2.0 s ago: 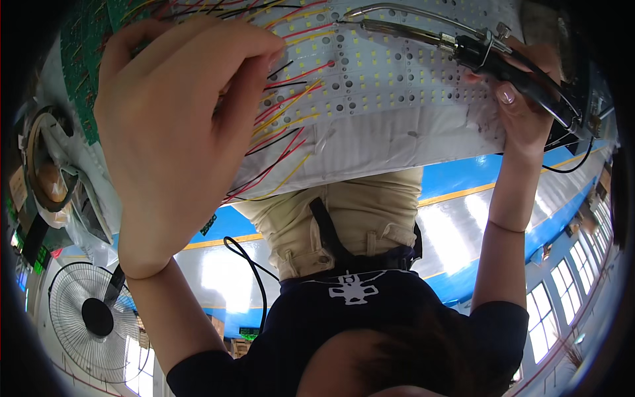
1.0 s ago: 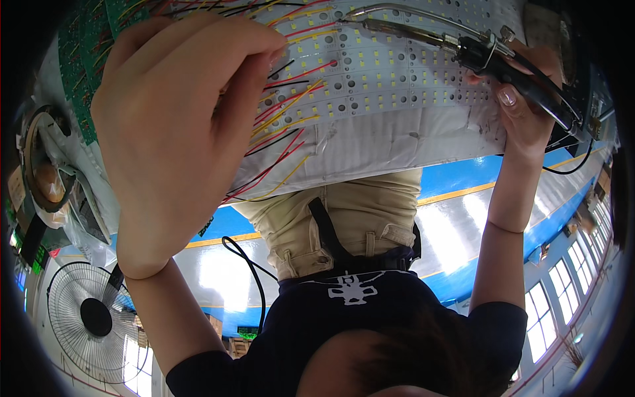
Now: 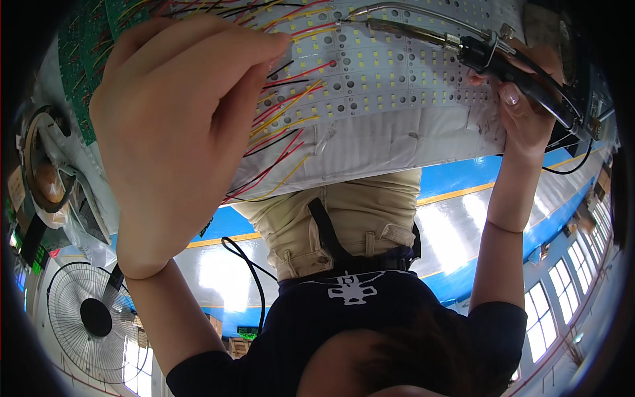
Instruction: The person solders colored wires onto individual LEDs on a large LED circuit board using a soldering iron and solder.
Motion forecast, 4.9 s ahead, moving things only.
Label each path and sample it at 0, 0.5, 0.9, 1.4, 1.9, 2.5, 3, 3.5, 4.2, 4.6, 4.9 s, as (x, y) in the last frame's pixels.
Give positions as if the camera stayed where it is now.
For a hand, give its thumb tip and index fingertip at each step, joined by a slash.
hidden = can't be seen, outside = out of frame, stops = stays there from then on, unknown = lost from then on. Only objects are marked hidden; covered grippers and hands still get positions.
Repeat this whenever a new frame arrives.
soldering iron with solder feeder: (475, 54) (474, 54) (473, 56) (471, 57) (472, 57) (472, 59) (492, 61) (485, 49) (476, 53) (476, 55) (480, 62)
left hand: (259, 57)/(285, 39) (253, 59)/(276, 41) (258, 57)/(283, 39) (260, 59)/(281, 42) (258, 61)/(279, 44) (258, 61)/(279, 44) (251, 59)/(268, 47) (253, 61)/(269, 45) unknown
right hand: (508, 98)/(510, 52) (508, 101)/(511, 56) (507, 103)/(509, 57) (505, 100)/(510, 57) (505, 103)/(511, 54) (503, 103)/(510, 58) (535, 101)/(517, 52) (536, 65)/(500, 30) (527, 73)/(500, 40) (526, 76)/(502, 45) (532, 87)/(518, 50)

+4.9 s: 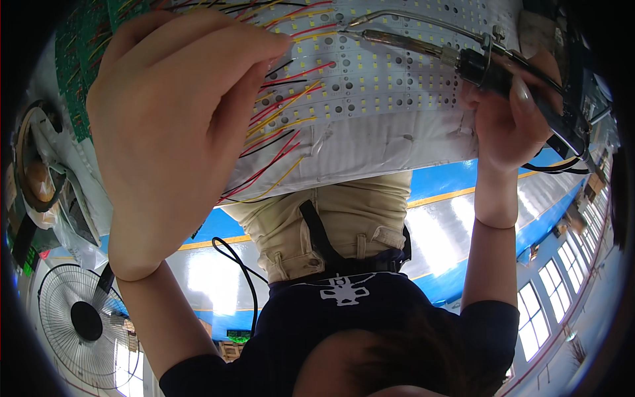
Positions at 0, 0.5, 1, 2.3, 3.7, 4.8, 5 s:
soldering iron with solder feeder: (473, 66) (474, 72) (473, 75) (477, 48) (461, 53) stops
yellow wire: (315, 36) (313, 36) (312, 36) (317, 14) stops
left hand: (267, 55)/(286, 43) (270, 60)/(288, 44) (262, 60)/(280, 44) (263, 63)/(297, 45) (263, 83)/(310, 41) stops
right hand: (524, 90)/(511, 55) (521, 90)/(516, 54) (501, 92)/(492, 64) (527, 73)/(502, 41) (518, 81)/(497, 52) (518, 81)/(504, 44) (522, 81)/(504, 48)

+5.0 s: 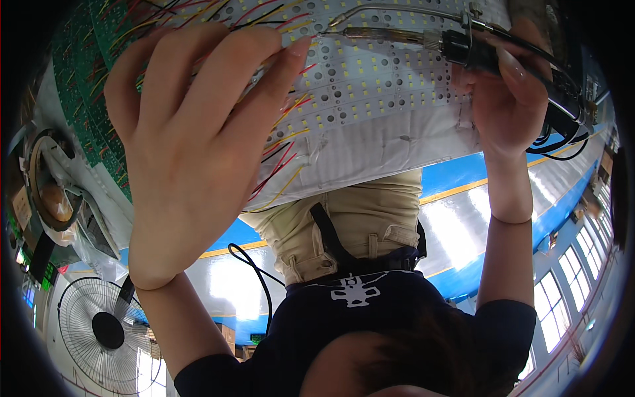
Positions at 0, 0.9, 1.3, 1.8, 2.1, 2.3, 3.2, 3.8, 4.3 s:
left hand: (256, 99)/(293, 53) (258, 100)/(292, 57) (264, 98)/(292, 55) (275, 103)/(305, 59) (275, 103)/(308, 58) unknown

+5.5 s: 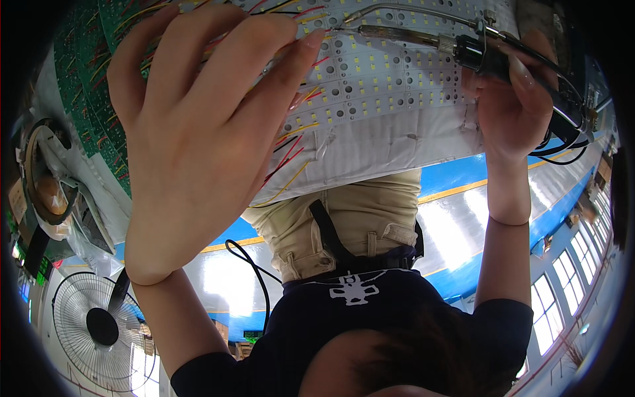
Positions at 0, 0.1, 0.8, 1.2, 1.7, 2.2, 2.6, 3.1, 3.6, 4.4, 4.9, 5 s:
soldering iron with solder feeder: (469, 51) (468, 49) (470, 49) (473, 50) (472, 52) (470, 51) (472, 49) (473, 48) (473, 38) (565, 120) (552, 131) (552, 133)
right hand: (525, 74)/(509, 38) (524, 73)/(505, 40) (525, 75)/(505, 40) (527, 73)/(512, 48) (527, 76)/(507, 46) (525, 76)/(507, 43) (525, 73)/(509, 44) (527, 71)/(510, 45) (520, 59)/(490, 31) (569, 137)/(569, 133) (553, 141)/(554, 142) (552, 146)/(554, 147)

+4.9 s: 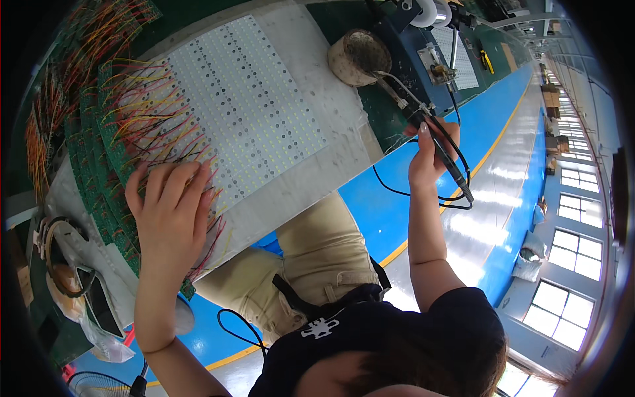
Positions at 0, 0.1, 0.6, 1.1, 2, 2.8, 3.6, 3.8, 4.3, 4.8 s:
soldering iron with solder feeder: (417, 118) (418, 120) (423, 129) (320, 120) (307, 123) (304, 133) (305, 132) (308, 131) (308, 128) (323, 113)
left hand: (201, 195)/(203, 169) (202, 195)/(204, 167) (169, 188)/(167, 163) (144, 245)/(140, 239) (167, 220)/(162, 218) (195, 194)/(202, 185) stops
right hand: (420, 125)/(425, 125) (423, 129)/(428, 128) (444, 139)/(437, 140) (347, 111)/(330, 111) (338, 117)/(320, 110) (333, 119)/(313, 114) (340, 117)/(314, 117) (343, 117)/(316, 117) (339, 116)/(319, 113) (351, 94)/(340, 84)

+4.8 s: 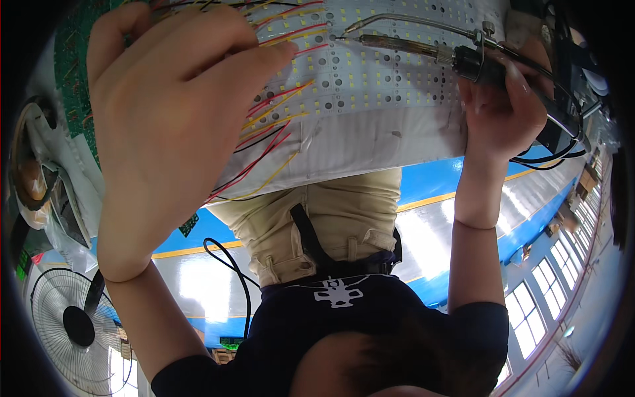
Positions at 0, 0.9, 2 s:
soldering iron with solder feeder: (468, 63) (484, 152) (468, 60)
right hand: (514, 72)/(506, 52) (484, 186)/(500, 182) (518, 68)/(496, 58)

